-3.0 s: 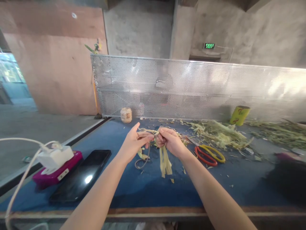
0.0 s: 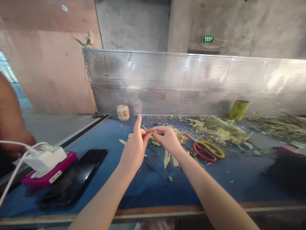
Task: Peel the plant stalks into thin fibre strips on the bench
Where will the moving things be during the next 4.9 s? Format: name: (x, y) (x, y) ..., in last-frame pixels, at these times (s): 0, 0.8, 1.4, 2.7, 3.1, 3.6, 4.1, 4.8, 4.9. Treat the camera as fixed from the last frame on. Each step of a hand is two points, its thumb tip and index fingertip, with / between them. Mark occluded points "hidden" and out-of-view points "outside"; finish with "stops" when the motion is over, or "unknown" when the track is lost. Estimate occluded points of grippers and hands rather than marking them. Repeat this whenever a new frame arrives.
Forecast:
pale green plant stalk with fibre strips: (165, 152) (163, 150) (163, 151) (146, 142) (144, 145) (143, 147) (144, 144) (144, 148) (144, 147)
left hand: (147, 135)/(139, 115) (152, 140)/(152, 119) (147, 139)/(134, 116) (143, 146)/(138, 127) (141, 147)/(135, 127) (140, 150)/(135, 129) (140, 149)/(132, 127) (142, 147)/(131, 127) (141, 147)/(126, 127)
right hand: (151, 133)/(148, 133) (151, 129)/(150, 132) (151, 132)/(150, 135) (147, 147)/(146, 150) (147, 147)/(146, 152) (148, 146)/(144, 151) (147, 143)/(144, 143) (146, 148)/(145, 150) (146, 146)/(145, 147)

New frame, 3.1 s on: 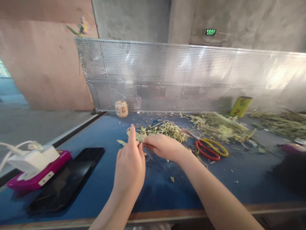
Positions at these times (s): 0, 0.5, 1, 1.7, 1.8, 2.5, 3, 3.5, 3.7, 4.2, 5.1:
pale green plant stalk with fibre strips: (144, 144) (143, 146) (144, 143) (144, 147) (144, 146) (144, 144) (143, 147) (138, 149) (138, 149) (139, 152) (168, 158)
left hand: (141, 146)/(133, 125) (139, 149)/(134, 126) (139, 148)/(130, 124) (142, 146)/(129, 124) (141, 146)/(124, 124) (139, 145)/(121, 125) (140, 145)/(123, 127) (135, 142)/(132, 133) (137, 143)/(132, 133) (136, 140)/(133, 133) (142, 146)/(129, 131)
right hand: (147, 146)/(146, 151) (148, 145)/(144, 150) (147, 141)/(144, 142) (146, 147)/(145, 149) (147, 145)/(145, 147) (146, 141)/(145, 142) (147, 144)/(144, 144) (145, 147)/(137, 145) (145, 147)/(136, 146) (144, 148)/(136, 150) (148, 148)/(147, 152)

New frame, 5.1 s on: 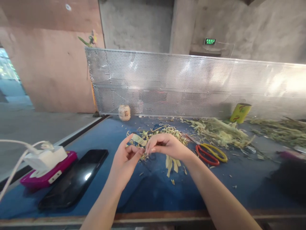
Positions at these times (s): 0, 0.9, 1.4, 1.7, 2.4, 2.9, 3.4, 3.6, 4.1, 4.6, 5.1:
pale green plant stalk with fibre strips: (169, 160) (171, 156) (171, 156) (166, 154) (166, 153) (164, 153) (163, 151) (161, 150) (154, 144) (150, 142) (151, 144)
left hand: (145, 149)/(133, 134) (147, 149)/(138, 139) (150, 152)/(141, 146) (142, 136)/(133, 129) (153, 146)/(146, 136) (155, 145)/(145, 128) (143, 136)/(136, 121) (143, 137)/(129, 120) (143, 139)/(127, 122) (143, 138)/(138, 120) (146, 143)/(146, 125)
right hand: (151, 150)/(150, 154) (158, 145)/(159, 147) (159, 148)/(161, 150) (154, 136)/(149, 138) (151, 134)/(151, 134) (153, 132)/(152, 133) (155, 140)/(154, 140) (154, 141)/(153, 143) (153, 138)/(150, 139) (151, 142)/(148, 145) (150, 141)/(148, 143)

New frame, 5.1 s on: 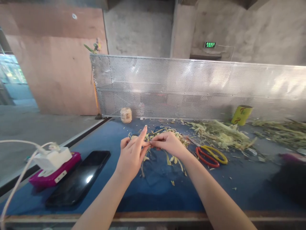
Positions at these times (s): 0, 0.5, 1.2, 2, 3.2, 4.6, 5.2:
pale green plant stalk with fibre strips: (152, 146) (153, 143) (165, 156) (160, 160) (164, 163) stops
left hand: (147, 145)/(147, 128) (148, 147)/(148, 131) (149, 145)/(135, 125) (149, 142)/(128, 130) (149, 144)/(125, 129) (147, 143)/(124, 129) (148, 143)/(129, 124)
right hand: (151, 143)/(149, 145) (152, 142)/(151, 140) (152, 142)/(153, 139) (155, 142)/(146, 139) (153, 143)/(146, 138) (152, 143)/(145, 132) (152, 142)/(146, 134)

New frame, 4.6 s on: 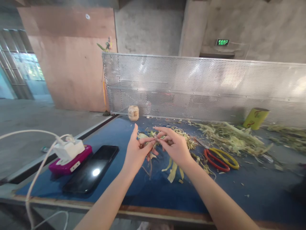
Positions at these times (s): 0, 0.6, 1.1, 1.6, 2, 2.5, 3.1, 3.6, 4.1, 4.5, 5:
pale green plant stalk with fibre strips: (171, 162) (172, 161) (173, 161) (174, 162) (158, 147) (160, 146) (175, 157) (177, 158) stops
left hand: (156, 140)/(133, 125) (157, 141)/(138, 121) (156, 141)/(138, 122) (158, 143)/(142, 124) (158, 144)/(143, 124) (157, 144)/(139, 122) (155, 148)/(143, 124) (157, 147)/(139, 121) (157, 147)/(143, 122) (156, 147)/(152, 125) (165, 157)/(161, 129)
right hand: (161, 140)/(154, 130) (161, 140)/(155, 131) (161, 140)/(155, 135) (161, 142)/(154, 134) (161, 141)/(155, 141) (161, 142)/(157, 140) (160, 142)/(160, 138) (160, 144)/(159, 137) (161, 145)/(158, 136) (159, 142)/(156, 135) (168, 139)/(158, 129)

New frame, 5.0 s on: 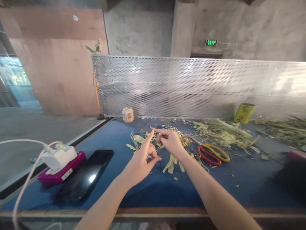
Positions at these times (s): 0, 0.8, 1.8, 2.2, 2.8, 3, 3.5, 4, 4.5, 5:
pale green plant stalk with fibre strips: (170, 158) (171, 161) (167, 159) (173, 152) (165, 153) (165, 153) (163, 153) (163, 154) stops
scissors with red and yellow handles: (208, 151) (208, 151) (208, 151) (208, 151) (206, 150) (206, 150) (209, 134) (208, 183) (181, 201) (177, 196)
left hand: (159, 157)/(153, 130) (150, 145)/(142, 126) (155, 154)/(156, 135) (153, 156)/(159, 139) (153, 155)/(159, 141) (153, 154)/(158, 142) (152, 152)/(157, 141) (151, 152)/(151, 132) stops
right hand: (161, 139)/(151, 130) (154, 145)/(149, 133) (162, 154)/(155, 134) (174, 146)/(173, 133) (211, 155)/(213, 151) (209, 154)/(210, 151) (216, 137)/(221, 136) (208, 155)/(204, 193) (178, 171)/(179, 222) (176, 167)/(174, 214)

